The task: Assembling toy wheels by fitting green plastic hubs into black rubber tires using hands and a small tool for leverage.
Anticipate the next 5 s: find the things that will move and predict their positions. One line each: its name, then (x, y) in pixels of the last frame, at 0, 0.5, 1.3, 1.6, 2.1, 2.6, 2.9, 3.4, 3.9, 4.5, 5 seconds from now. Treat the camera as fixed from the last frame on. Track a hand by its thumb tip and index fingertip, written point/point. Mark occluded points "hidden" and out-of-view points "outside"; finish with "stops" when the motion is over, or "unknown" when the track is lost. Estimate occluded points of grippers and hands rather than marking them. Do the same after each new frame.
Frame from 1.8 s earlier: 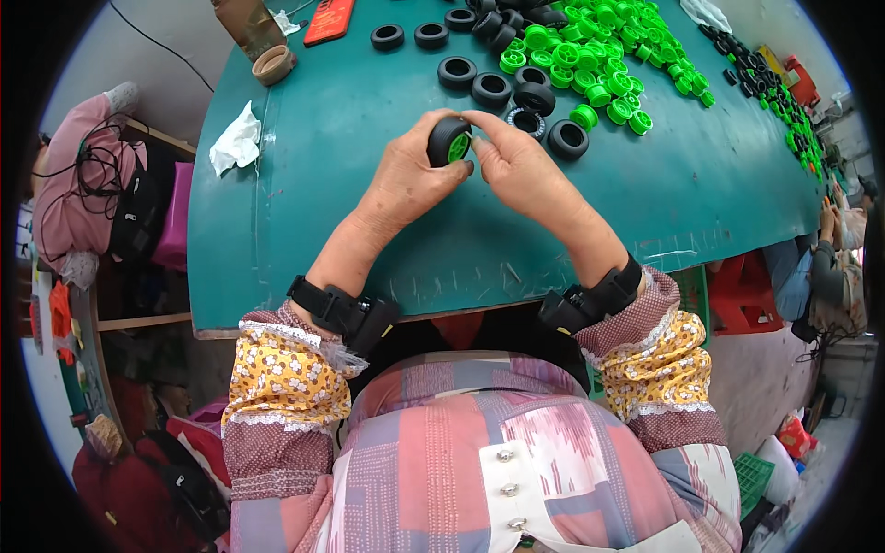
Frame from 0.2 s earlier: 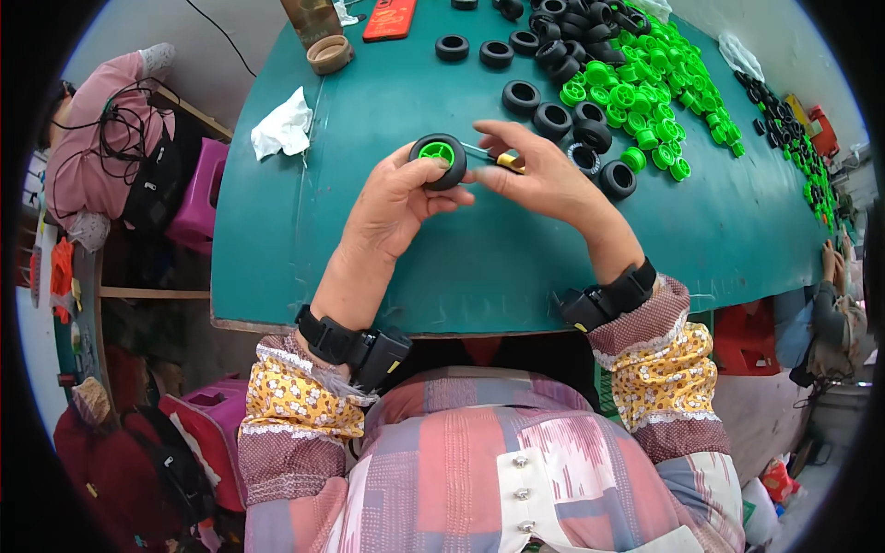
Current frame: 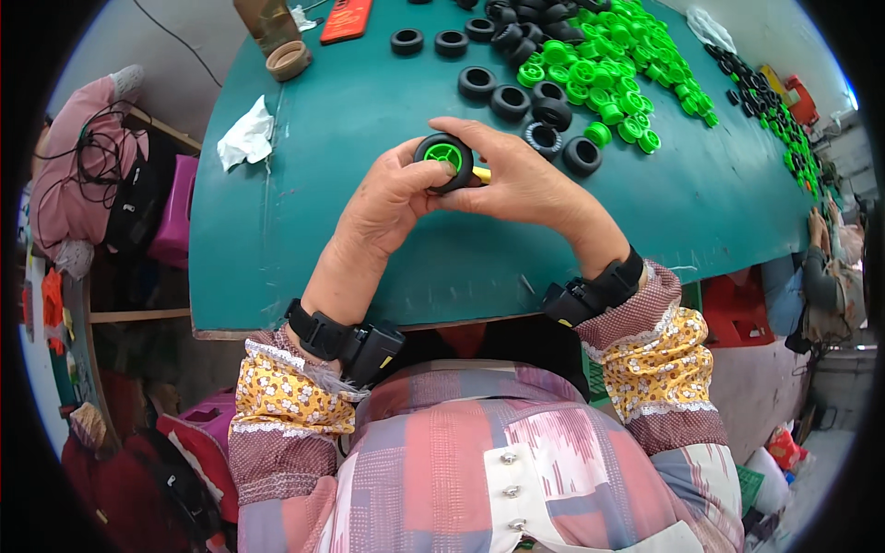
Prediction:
black toy wheel with green hub: (442, 162) (458, 176) (471, 163) (470, 166) (468, 166) (461, 167) (469, 178) (463, 182) (466, 186) (482, 148) (469, 176)
yellow-handled screwdriver: (480, 174) (481, 187) (483, 204) stops
left hand: (442, 157)/(458, 145) (444, 147)/(461, 153) (452, 158)/(467, 160) (474, 175)/(470, 151) (476, 176)/(473, 147) (470, 167)/(474, 157) (476, 180)/(474, 159) (473, 185)/(468, 174) (479, 184)/(473, 174) (479, 156)/(486, 162) (461, 181)/(476, 178)
right hand: (450, 196)/(440, 124) (455, 206)/(457, 155) (468, 185)/(466, 148) (478, 140)/(475, 168) (494, 124)/(478, 167) (477, 162)/(463, 153) (473, 210)/(459, 149) (469, 213)/(452, 153) (473, 218)/(461, 166) (471, 185)/(484, 125) (451, 208)/(456, 157)

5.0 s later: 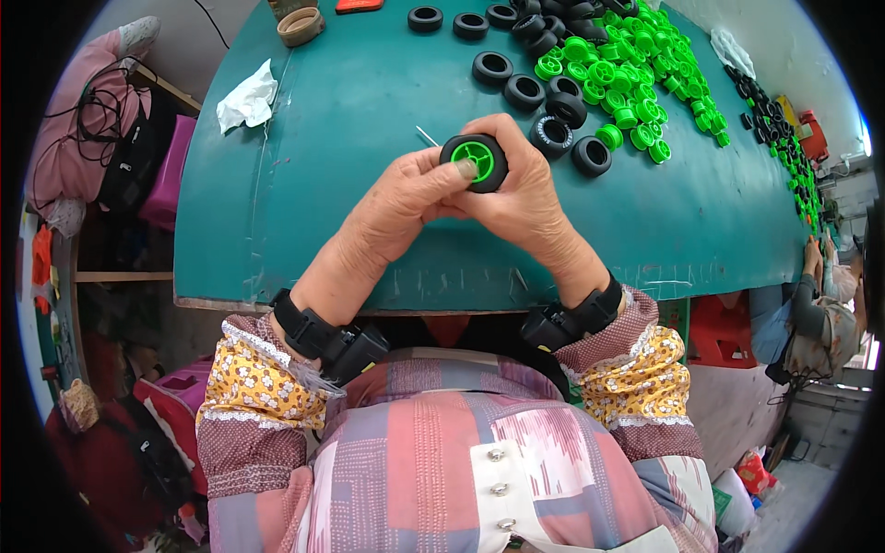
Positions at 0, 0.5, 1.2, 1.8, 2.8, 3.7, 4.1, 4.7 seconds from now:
black toy wheel with green hub: (473, 162) (472, 160) (478, 192) (449, 173) (456, 202) (457, 208) (465, 213) (442, 180)
left hand: (464, 166)/(480, 165) (467, 157)/(477, 161) (470, 191)/(478, 197) (446, 173)/(453, 175) (472, 214)/(469, 192) (481, 220)/(479, 185) (491, 230)/(490, 187) (452, 177)/(455, 175)
right hand: (451, 193)/(461, 141) (449, 194)/(466, 128) (459, 222)/(473, 165) (488, 179)/(473, 173) (473, 227)/(498, 207) (476, 228)/(487, 224) (483, 226)/(495, 226) (487, 230)/(491, 156)

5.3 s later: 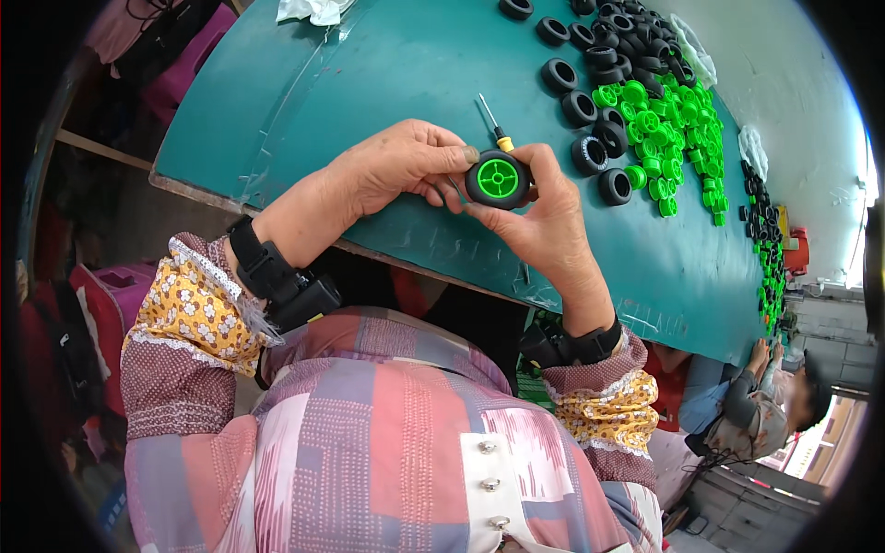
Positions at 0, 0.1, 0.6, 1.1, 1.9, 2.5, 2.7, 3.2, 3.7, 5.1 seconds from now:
black toy wheel with green hub: (496, 180) (493, 180) (466, 172) (466, 167) (465, 156) (463, 159) (467, 154) (486, 138) (500, 152) (642, 384)
left hand: (474, 154)/(477, 174) (471, 155)/(475, 174) (461, 180)/(478, 163) (458, 179)/(477, 155) (460, 161)/(469, 133) (451, 152)/(459, 144) (451, 148)/(460, 152) (467, 160)/(457, 135) (496, 158)/(480, 158) (469, 131)/(472, 121)
right hand: (468, 209)/(505, 159) (467, 209)/(501, 159) (447, 202)/(473, 125) (458, 193)/(469, 137) (453, 180)/(464, 131) (452, 196)/(464, 134) (454, 193)/(468, 141) (539, 126)/(459, 180) (545, 122)/(473, 190) (657, 386)/(643, 384)

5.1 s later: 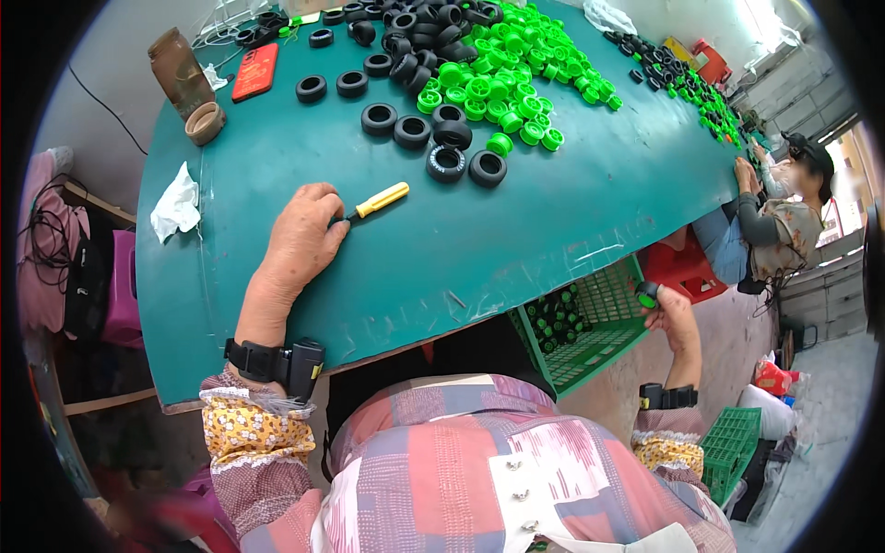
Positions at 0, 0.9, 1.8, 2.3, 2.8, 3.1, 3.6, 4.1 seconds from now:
green plastic hub: (499, 144) (499, 144) (536, 174) (420, 149) (319, 197) (322, 205) (309, 211) (298, 189)
black rubber tire: (452, 134) (452, 134) (452, 134) (303, 182) (311, 187) (320, 193) (316, 197) (303, 180)
left hand: (341, 224)/(338, 215) (344, 228)/(338, 216) (445, 193)/(442, 181) (276, 177)/(300, 155) (301, 189)/(314, 166) (340, 217)/(333, 175) (332, 217)/(326, 170) (302, 184)/(309, 164)
right hand: (660, 287)/(649, 293) (521, 164)/(505, 137) (523, 185)/(534, 166) (422, 169)/(423, 143) (315, 213)/(348, 200) (343, 211)/(363, 208) (331, 210)/(328, 184) (308, 173)/(301, 168)

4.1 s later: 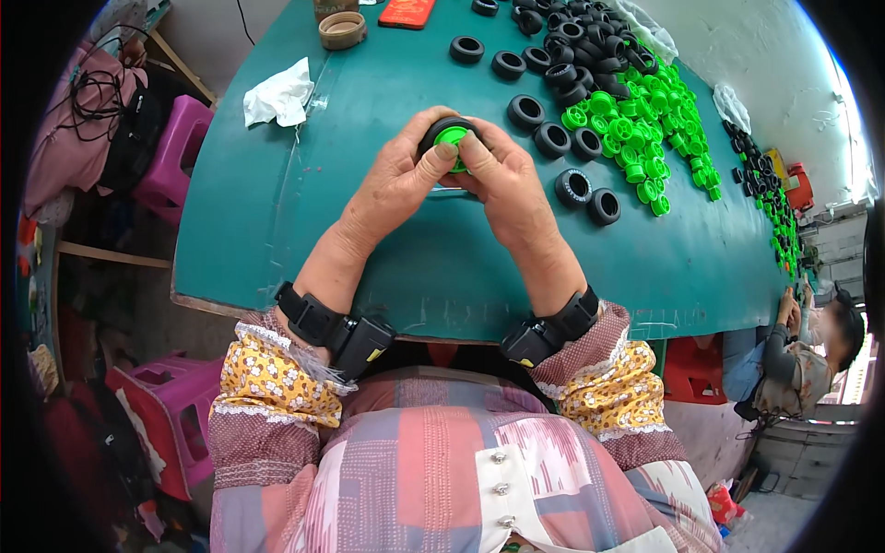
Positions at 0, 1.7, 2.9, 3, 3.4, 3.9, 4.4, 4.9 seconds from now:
green plastic hub: (454, 144) (459, 143) (458, 147) (455, 145) (458, 142) (488, 181) (525, 161) (511, 133)
black rubber tire: (448, 135) (457, 133) (456, 137) (453, 135) (454, 129) (488, 177) (518, 144) (505, 128)
left hand: (458, 141)/(461, 123) (463, 148)/(458, 115) (457, 150)/(458, 129) (455, 149)/(455, 128) (452, 145)/(449, 106) (489, 196)/(478, 139) (530, 148)/(522, 140) (520, 136)/(516, 135)
right hand: (465, 133)/(448, 122) (476, 139)/(464, 128) (464, 148)/(465, 124) (460, 141)/(458, 119) (468, 134)/(465, 116) (514, 185)/(502, 155) (546, 145)/(526, 137) (544, 117)/(516, 125)

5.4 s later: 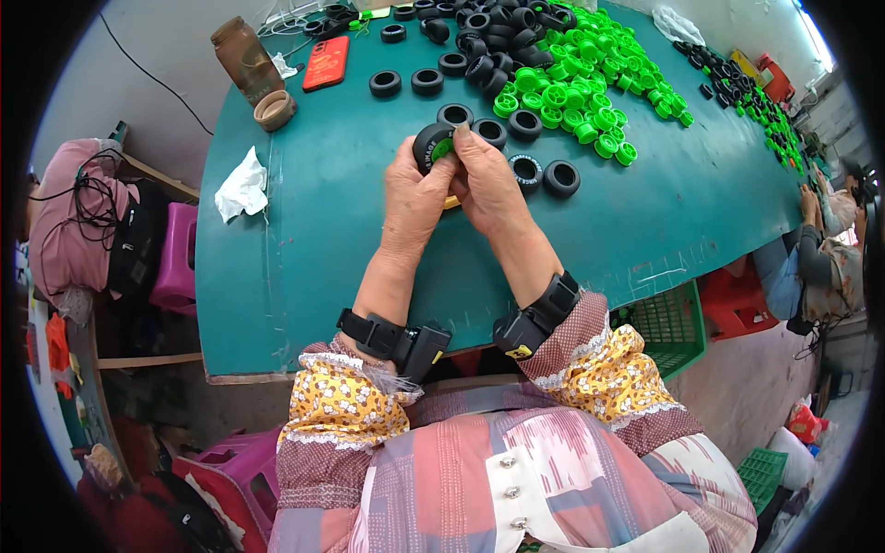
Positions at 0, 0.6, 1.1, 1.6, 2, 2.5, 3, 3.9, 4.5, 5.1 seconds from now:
green plastic hub: (442, 149) (479, 162) (474, 176) (481, 150) (492, 156) (451, 151) (466, 158) (464, 161) (476, 173) (466, 174)
black rubber tire: (434, 145) (468, 158) (465, 165) (480, 162) (491, 168) (455, 151) (468, 155) (463, 158) (477, 176) (467, 177)
left hand: (453, 150)/(448, 142) (490, 167)/(476, 163) (482, 176)/(476, 172) (474, 115)/(469, 136) (488, 124)/(480, 141) (431, 116)/(440, 146) (445, 122)/(452, 150) (435, 125)/(460, 156) (464, 133)/(461, 156) (454, 130)/(458, 159)
right hand: (464, 124)/(440, 139) (498, 126)/(474, 140) (494, 153)/(476, 144) (491, 128)/(470, 144) (507, 126)/(477, 136) (466, 141)/(454, 144) (481, 141)/(463, 153) (484, 147)/(470, 156) (495, 145)/(483, 175) (476, 150)/(472, 164)

